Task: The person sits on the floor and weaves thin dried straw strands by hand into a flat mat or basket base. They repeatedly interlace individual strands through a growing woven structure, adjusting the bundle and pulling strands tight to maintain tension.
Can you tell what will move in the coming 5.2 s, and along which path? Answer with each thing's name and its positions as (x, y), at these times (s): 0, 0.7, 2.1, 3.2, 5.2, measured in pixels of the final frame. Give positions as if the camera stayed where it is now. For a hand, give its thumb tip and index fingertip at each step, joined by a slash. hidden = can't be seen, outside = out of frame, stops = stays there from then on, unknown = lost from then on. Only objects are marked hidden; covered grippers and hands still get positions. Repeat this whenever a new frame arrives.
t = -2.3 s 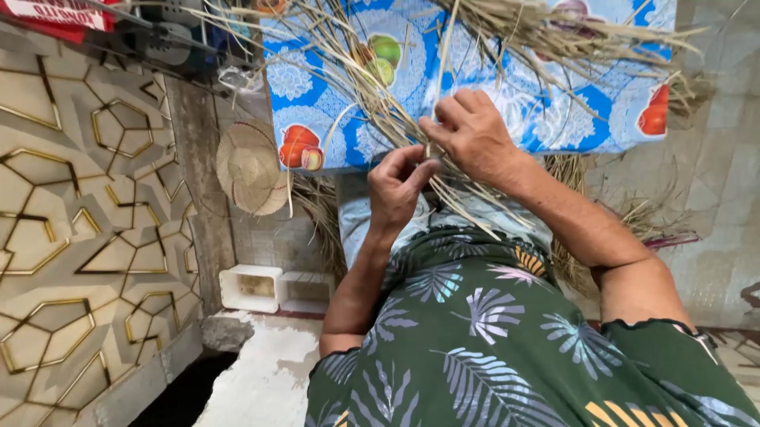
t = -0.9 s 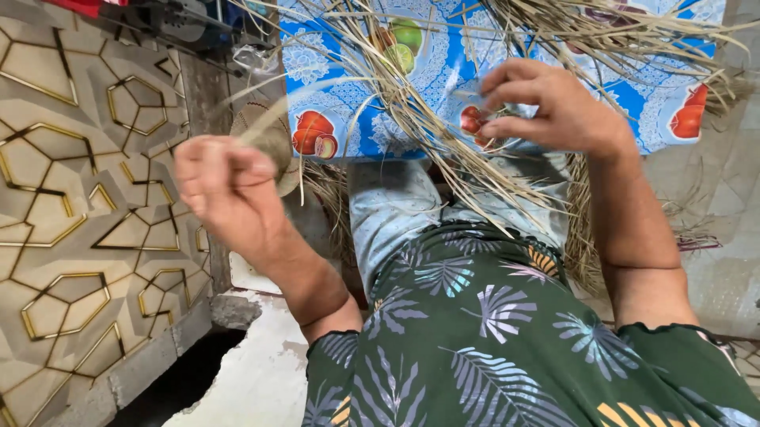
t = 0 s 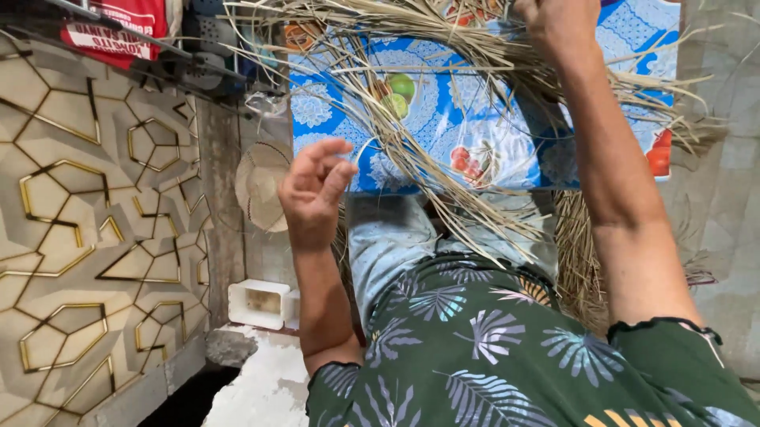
single straw strand: hidden hidden (343, 160) (414, 213) (314, 139)
left hand: (347, 164)/(342, 143) (400, 242)/(402, 238) unknown
right hand: (517, 5)/(524, 6) (466, 50)/(468, 62) (445, 226)/(442, 223) (421, 210)/(420, 217) (367, 81)/(365, 94)

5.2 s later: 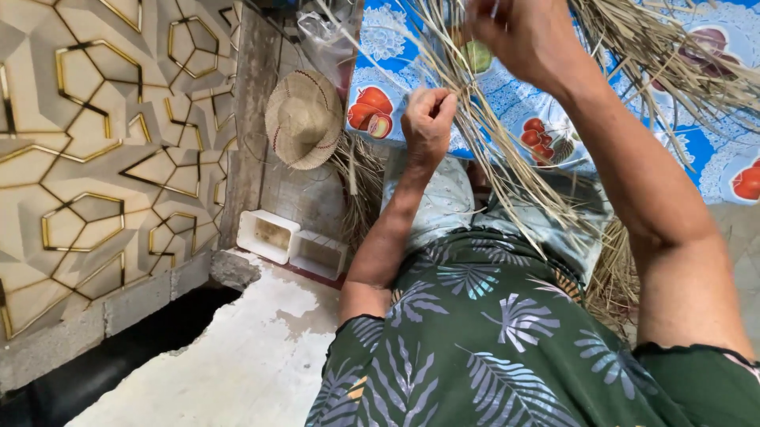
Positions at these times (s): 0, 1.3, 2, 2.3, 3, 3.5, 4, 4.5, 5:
single straw strand: (386, 74) (386, 89) (392, 103) (391, 110) (391, 117) (391, 114) (391, 115) stops
left hand: (451, 96)/(453, 97) (456, 89)/(452, 99) (462, 92)/(461, 97) stops
right hand: (471, 16)/(466, 31) (459, 83)/(460, 94) (467, 93)/(480, 93) (491, 96)/(496, 88) (495, 107)/(467, 101) (484, 98)/(495, 106) (478, 103)/(486, 108) (489, 94)/(464, 93) (460, 87)/(450, 78)

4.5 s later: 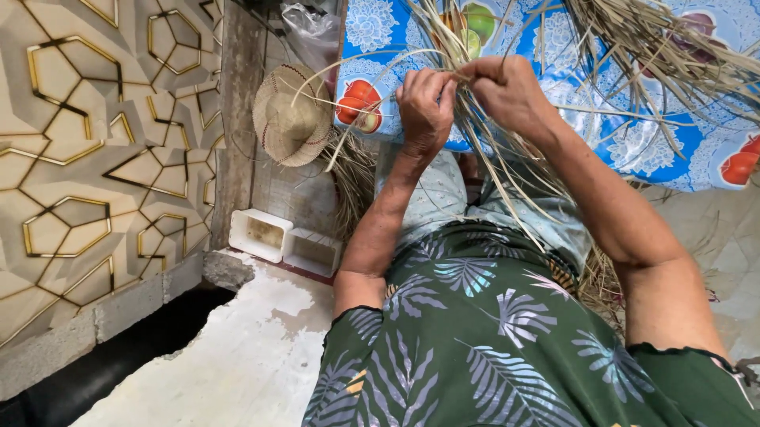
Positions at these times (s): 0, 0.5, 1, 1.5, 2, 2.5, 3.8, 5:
partly woven straw base: (460, 74) (455, 74) (452, 61) (455, 69) (455, 68) (455, 72) (465, 80) (463, 58)
single straw strand: (380, 111) (377, 112) (375, 114) (400, 108) (429, 95) (400, 99) (381, 125) hidden
right hand: (479, 84)/(453, 83) (449, 77)/(438, 68) (450, 71)/(457, 69) (449, 85)/(459, 78) (450, 75)/(456, 78) (449, 82)/(451, 79) (465, 93)/(476, 103) (463, 75)/(488, 70)

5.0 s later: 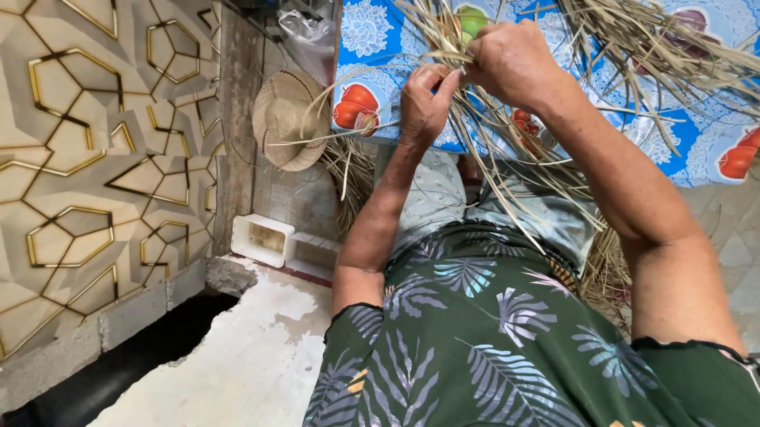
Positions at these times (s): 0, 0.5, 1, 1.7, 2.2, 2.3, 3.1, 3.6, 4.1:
partly woven straw base: (456, 59) (462, 85) (459, 82) (446, 84) (430, 75) (429, 74) (430, 80) (448, 91) (468, 67)
left hand: (457, 73)/(457, 77) (461, 75)/(462, 77) (463, 79)/(458, 83) (395, 66)/(393, 89) (430, 76)/(423, 75) (422, 71)/(413, 85) (397, 46)/(403, 51) (443, 102)/(433, 98) (458, 74)/(459, 67)
right hand: (457, 76)/(482, 71) (467, 105)/(468, 104) (451, 129)/(469, 70) (474, 113)/(461, 99) (455, 82)/(446, 79) (457, 84)/(453, 81) (454, 113)/(445, 89) (468, 128)/(465, 104) (472, 81)/(497, 45)

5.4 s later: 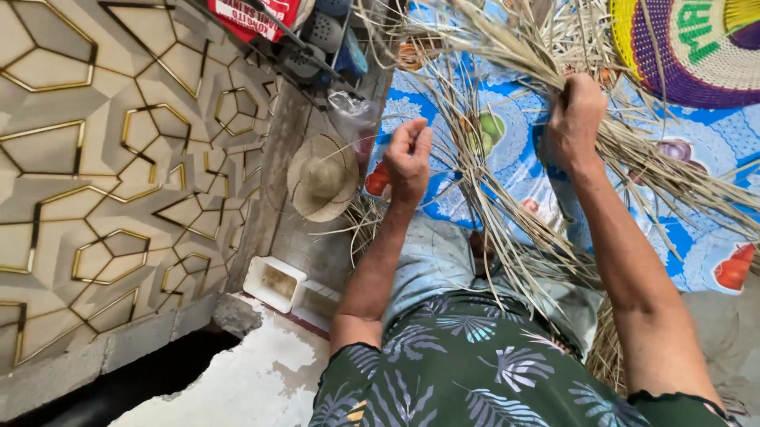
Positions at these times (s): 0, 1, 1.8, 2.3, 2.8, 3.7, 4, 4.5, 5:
bundle of loose straw: (576, 101) (556, 107) (555, 108) (552, 108) (557, 106) (592, 146) stops
single straw strand: hidden hidden (377, 57) (361, 50) (367, 95) (312, 208) (382, 210) (478, 192) (463, 226)
left hand: (427, 131)/(424, 121) (413, 104)/(408, 84) (376, 40)/(375, 62) (349, 53)/(350, 40) (354, 110)/(365, 125) (339, 204)/(349, 206) (457, 207)/(463, 208) (385, 190)/(390, 199) (450, 228)/(451, 235)
right hand: (565, 94)/(567, 98) (545, 109)/(547, 103) (554, 109)/(545, 110) (551, 110)/(545, 105) (551, 110)/(548, 108) (476, 175)/(471, 169) (464, 206)/(467, 197) (585, 195)/(587, 206) (472, 234)/(465, 205)

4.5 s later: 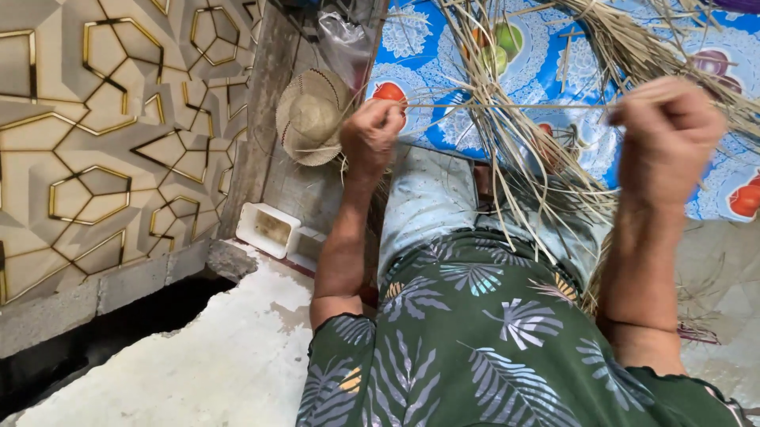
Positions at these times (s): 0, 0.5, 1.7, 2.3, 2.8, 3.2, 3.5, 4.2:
single straw strand: (499, 106) (480, 147) (445, 147) (430, 134) (440, 135) (453, 145) (506, 166) (485, 107)
left hand: (391, 109)/(397, 120) (465, 148)/(466, 156) (407, 83)/(414, 91) (308, 24)/(309, 34) (269, 25)/(273, 40) (280, 18)/(224, 6) (508, 168)/(503, 159) (307, 134)/(307, 147)
right hand: (622, 104)/(626, 114) (490, 155)/(482, 123) (495, 217)/(508, 217) (554, 251)/(561, 249) (607, 262)/(610, 275) (593, 218)/(582, 211) (511, 169)/(513, 167) (659, 93)/(645, 97)

